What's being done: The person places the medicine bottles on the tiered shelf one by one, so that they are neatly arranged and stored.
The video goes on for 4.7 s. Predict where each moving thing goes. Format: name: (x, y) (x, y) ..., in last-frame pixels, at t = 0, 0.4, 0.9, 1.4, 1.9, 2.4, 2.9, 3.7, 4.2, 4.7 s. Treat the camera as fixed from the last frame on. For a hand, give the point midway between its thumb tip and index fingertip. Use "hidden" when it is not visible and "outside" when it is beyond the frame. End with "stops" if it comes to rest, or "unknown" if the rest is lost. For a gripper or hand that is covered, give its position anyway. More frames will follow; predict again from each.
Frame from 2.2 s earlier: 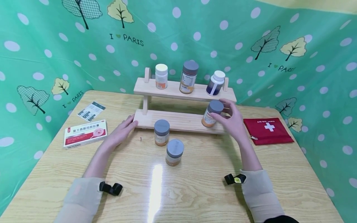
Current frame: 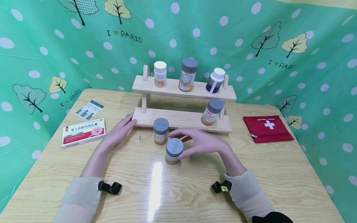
gray-capped medicine bottle: (173, 151) (174, 151) (175, 151) (180, 138) (184, 127) (186, 120) (188, 112) (187, 108) (186, 109) (185, 110)
right hand: (171, 147) (170, 149) (171, 150) (177, 135) (182, 122) (185, 114) (186, 105) (185, 101) (184, 102) (183, 104)

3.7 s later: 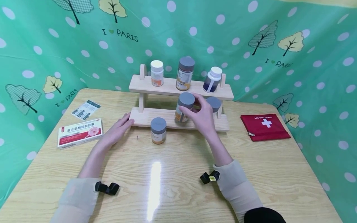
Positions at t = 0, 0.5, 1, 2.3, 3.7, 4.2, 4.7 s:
right hand: (182, 100) (181, 101) (180, 103) (182, 98) (147, 119) (151, 126) (152, 128)

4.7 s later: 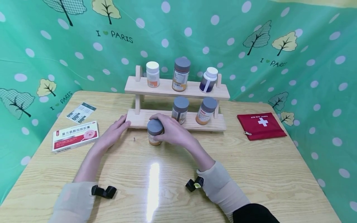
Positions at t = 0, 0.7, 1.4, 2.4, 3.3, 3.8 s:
gray-capped medicine bottle: (155, 132) (154, 127) (151, 120) (150, 109) stops
right hand: (149, 129) (147, 123) (145, 115) (144, 102) stops

